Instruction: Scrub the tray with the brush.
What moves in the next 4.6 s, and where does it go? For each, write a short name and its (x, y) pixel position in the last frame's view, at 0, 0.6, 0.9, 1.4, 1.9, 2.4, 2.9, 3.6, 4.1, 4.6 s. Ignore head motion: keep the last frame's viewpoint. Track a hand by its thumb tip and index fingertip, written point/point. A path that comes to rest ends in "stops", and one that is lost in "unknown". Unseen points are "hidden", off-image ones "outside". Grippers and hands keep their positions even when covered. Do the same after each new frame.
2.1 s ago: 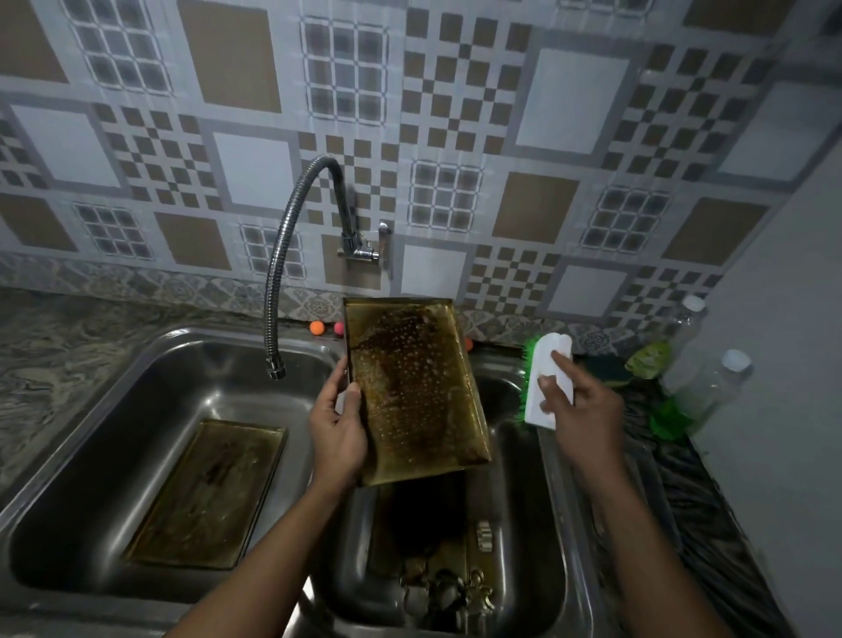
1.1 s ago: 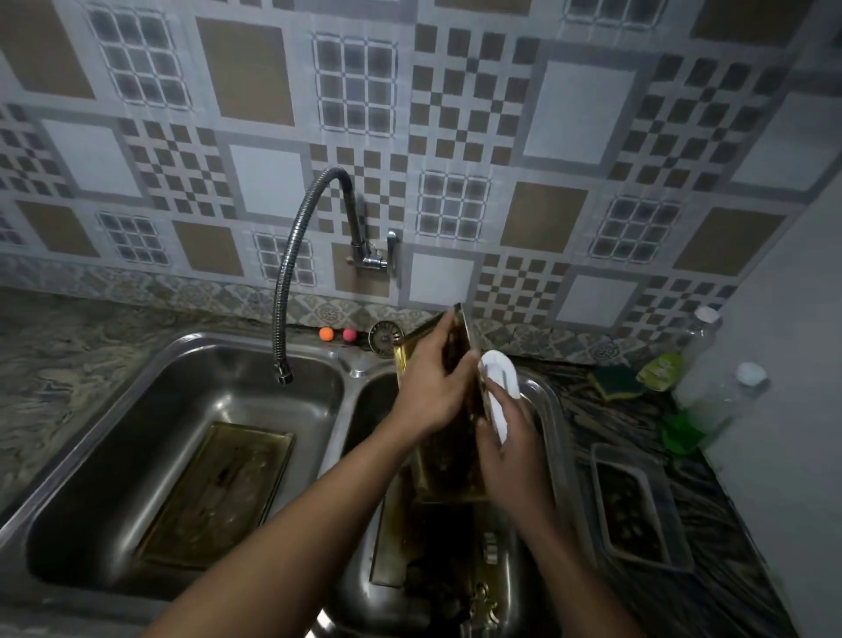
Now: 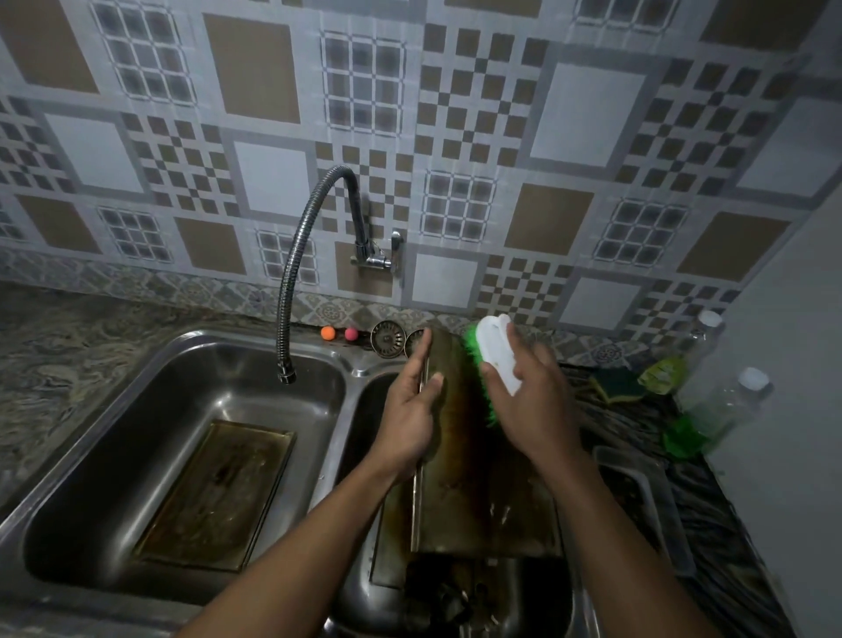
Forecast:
white scrub brush with green bristles: (493, 362) (457, 393) (442, 363) (444, 385) (436, 442) (466, 458) (457, 396) (496, 400) (497, 416) (539, 416)
stained rectangular metal tray: (476, 454) (450, 458) (459, 461) (445, 423) (447, 402) (435, 396) (452, 443) (442, 444) (442, 441) (452, 443)
left hand: (436, 378)/(432, 329) (396, 367)/(394, 333) (413, 367)/(414, 336) (406, 350)/(385, 314) (391, 345)/(366, 314) (381, 341)/(355, 312) (412, 368)/(397, 331) (406, 375)/(392, 334) (427, 371)/(449, 352) (421, 394)/(414, 352)
right hand: (487, 362)/(518, 317) (451, 392)/(477, 344) (436, 356)/(468, 315) (435, 386)/(465, 337) (429, 463)/(452, 402) (457, 468)/(483, 412) (451, 399)/(476, 349) (496, 385)/(506, 360) (440, 452)/(454, 399) (502, 436)/(498, 395)

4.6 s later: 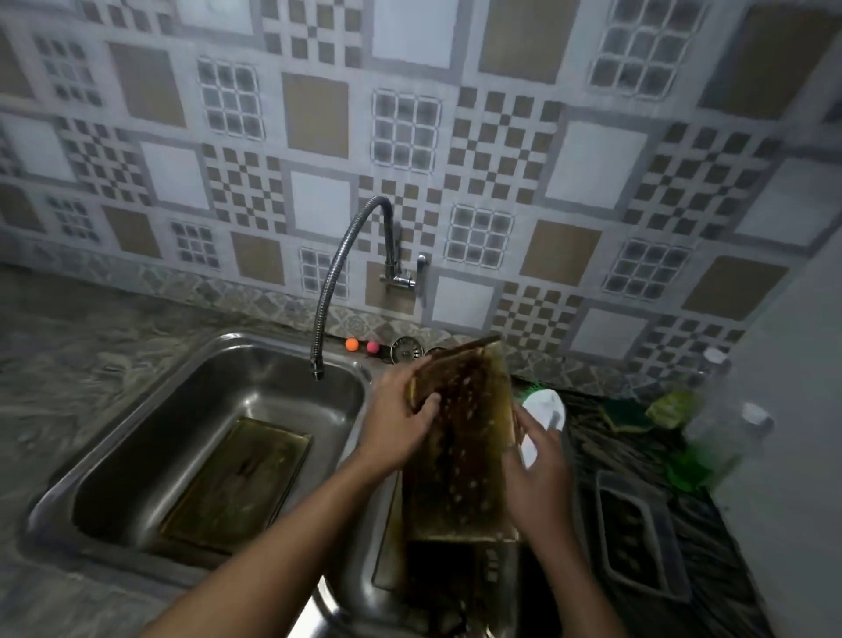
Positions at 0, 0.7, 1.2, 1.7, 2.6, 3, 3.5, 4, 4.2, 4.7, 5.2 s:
white scrub brush with green bristles: (541, 421) (375, 444) (294, 458) (289, 472) (418, 432) (506, 480) (619, 487) (627, 513) (622, 509) stops
stained rectangular metal tray: (460, 445) (315, 468) (239, 471) (240, 479) stops
stained rectangular metal tray: (414, 559) (414, 559) (414, 559) (414, 559) (414, 559) (414, 559) (414, 559) (439, 521) (444, 511) (458, 478) (490, 451)
left hand: (436, 394)/(432, 356) (261, 484)/(270, 442) (195, 455)/(206, 448) (196, 472)/(201, 467) (362, 440)/(366, 415) (430, 496)/(427, 474) (410, 522)/(407, 512) (396, 539)/(396, 515) (403, 527)/(406, 494) (422, 485)/(439, 453) (448, 482)/(463, 459)
right hand: (506, 438)/(505, 399) (345, 462)/(350, 436) (261, 482)/(269, 474) (250, 490)/(253, 481) (399, 447)/(403, 428) (492, 495)/(488, 474) (619, 476)/(627, 467) (611, 516)/(637, 498) (605, 522)/(631, 496) stops

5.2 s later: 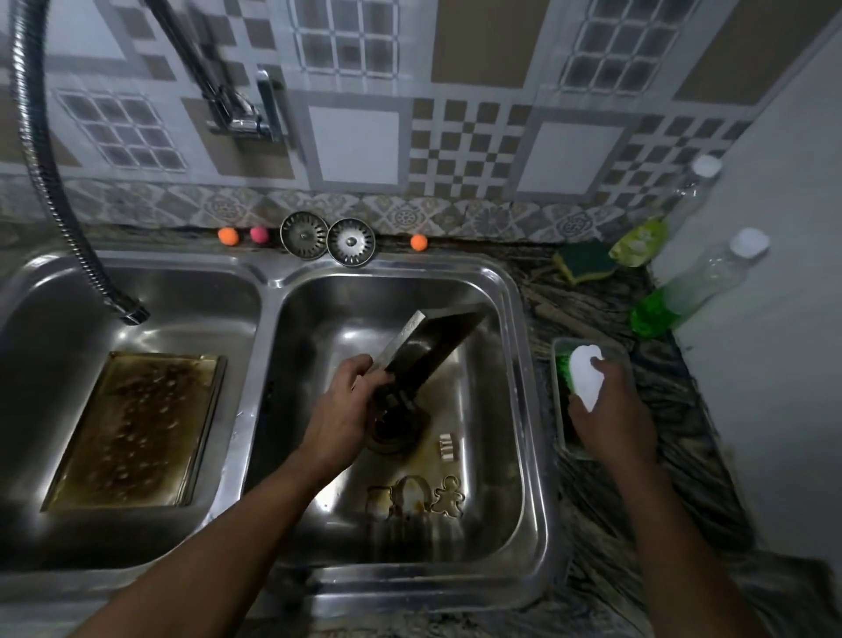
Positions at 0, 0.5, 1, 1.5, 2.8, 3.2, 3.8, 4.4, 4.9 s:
white scrub brush with green bristles: (584, 378) (582, 377) (603, 346) (392, 287) (378, 310) (380, 319) (359, 354) (431, 324) (417, 285)
stained rectangular metal tray: (418, 360) (426, 333) (412, 331) (429, 368) (405, 344) (401, 337) (382, 293) (365, 313) (407, 363)
left hand: (377, 400)/(388, 372) (378, 382)/(389, 357) (365, 376)/(381, 311) (367, 354)/(360, 301) (346, 326)/(340, 289) (339, 319)/(326, 283) (312, 298)/(300, 265) (303, 308)/(291, 273) (349, 322)/(337, 288)
right hand: (567, 398)/(593, 361) (566, 398)/(594, 363) (581, 361)/(617, 327) (379, 305)/(398, 256) (361, 325)/(381, 286) (365, 334)/(386, 292) (345, 376)/(363, 325) (416, 337)/(439, 294) (404, 291)/(424, 254)

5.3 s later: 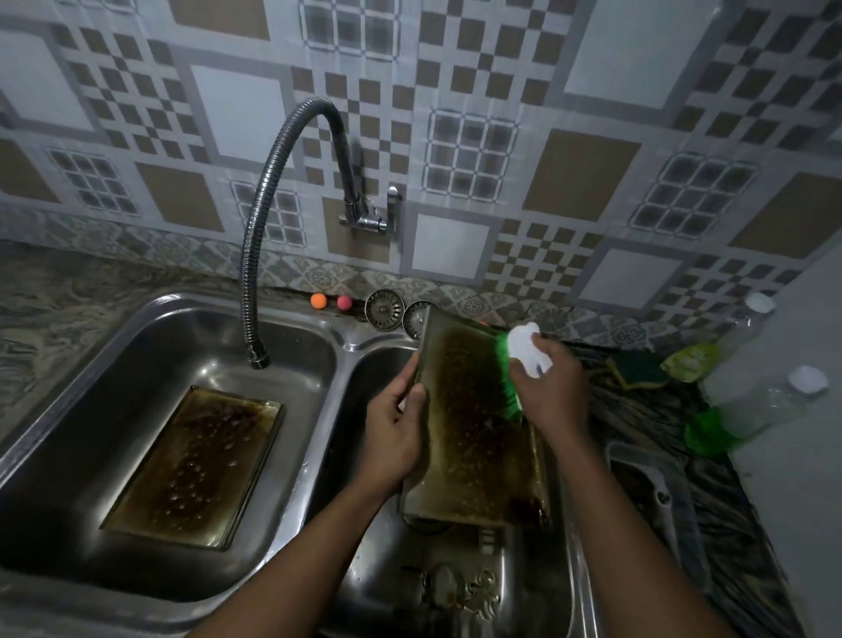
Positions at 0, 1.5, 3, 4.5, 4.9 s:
white scrub brush with green bristles: (522, 362) (526, 395) (496, 364) (491, 391) (442, 410)
stained rectangular metal tray: (474, 421) (457, 388) (445, 383) (463, 439) (449, 399)
left hand: (421, 385)/(417, 348) (402, 367)/(391, 332) (448, 338)/(438, 291) (414, 367)/(415, 332) (397, 353)/(395, 319)
right hand: (508, 359)/(530, 335) (522, 395)/(544, 366) (452, 413)/(465, 373) (483, 395)/(511, 346) (435, 433)/(459, 364)

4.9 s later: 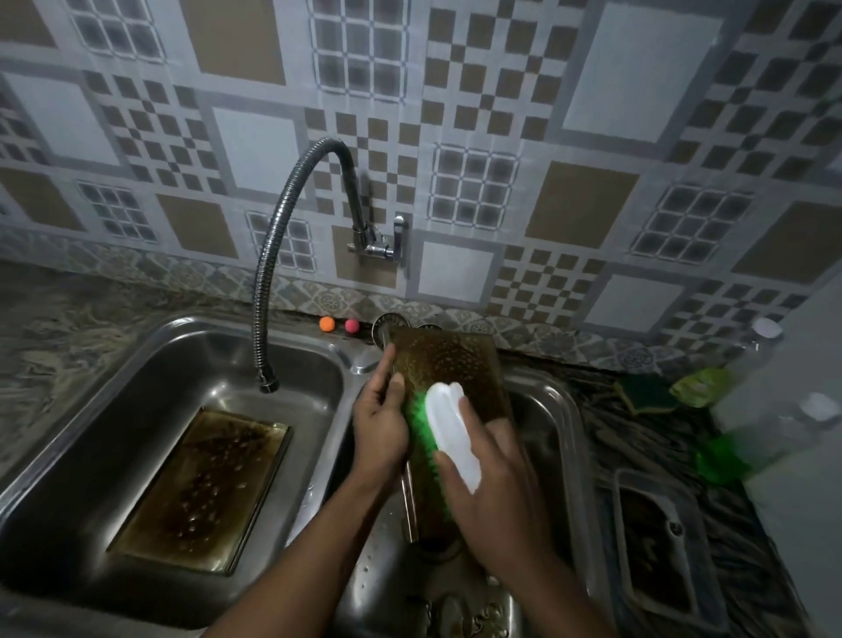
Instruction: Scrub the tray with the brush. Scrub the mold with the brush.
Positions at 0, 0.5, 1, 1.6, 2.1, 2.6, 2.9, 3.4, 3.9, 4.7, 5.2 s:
white scrub brush with green bristles: (446, 435) (463, 468) (524, 458) (508, 404) (492, 428) (517, 423) (392, 452) (249, 447) (257, 468) (329, 437) (612, 489)
stained rectangular metal tray: (454, 424) (440, 414) (448, 428) (461, 460) (459, 433) (431, 443) (326, 472) (197, 467) (213, 478) (206, 480) (206, 480)
left hand: (403, 377)/(401, 344) (389, 374)/(380, 343) (397, 373)/(389, 343) (427, 400)/(426, 364) (452, 396)/(468, 368) (379, 447)/(367, 395) (268, 485)/(274, 428) (154, 459)/(166, 444) (150, 471)/(172, 460) (270, 474)/(280, 442) (456, 546)/(459, 507)
right hand: (439, 459)/(463, 390) (457, 488)/(483, 421) (514, 464)/(547, 415) (511, 391)/(523, 366) (455, 484)/(471, 414) (489, 455)/(501, 406) (366, 466)/(375, 426) (219, 469)/(227, 440) (224, 494)/(233, 472) (316, 457)/(345, 420) (592, 502)/(626, 467)

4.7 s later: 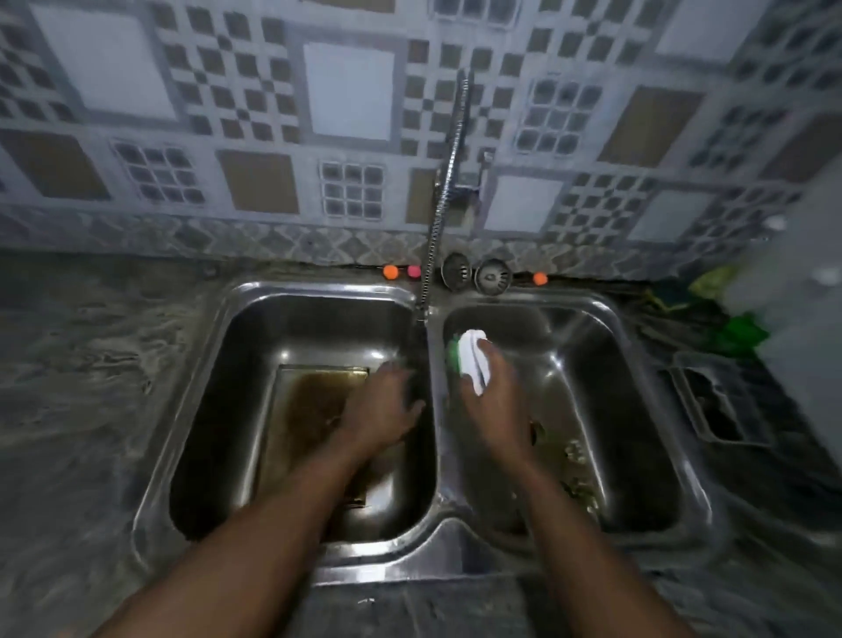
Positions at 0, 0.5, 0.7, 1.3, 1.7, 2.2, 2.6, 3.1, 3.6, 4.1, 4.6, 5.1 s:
white scrub brush with green bristles: (470, 360) (701, 358) (734, 364) (713, 383) (705, 377) (739, 359) (674, 341) (623, 333) (601, 345) (611, 342) (591, 353) (578, 347)
round metal cutter mold: (553, 494) (553, 494) (553, 494) (557, 463) (560, 441) (563, 413) (636, 367) (601, 358) (575, 377) hidden hidden hidden
left hand: (424, 401)/(417, 375) (581, 429)/(568, 402) (596, 443)/(582, 435) (579, 497)/(558, 466) (573, 495)/(554, 474) (585, 424)/(570, 402) (651, 367)/(643, 342) (617, 357)/(605, 337) (577, 374)/(584, 352) (590, 351)/(604, 347) (574, 346)/(598, 348) (550, 355)/(571, 356)
right hand: (465, 378)/(478, 344) (689, 370)/(707, 340) (727, 366)/(735, 342) (708, 391)/(713, 368) (702, 385)/(707, 363) (749, 348)/(740, 333) (686, 316)/(676, 299) (636, 316)/(624, 300) (613, 330)/(604, 319) (624, 326)/(616, 310) (606, 337)/(593, 323) (596, 339)/(582, 318)

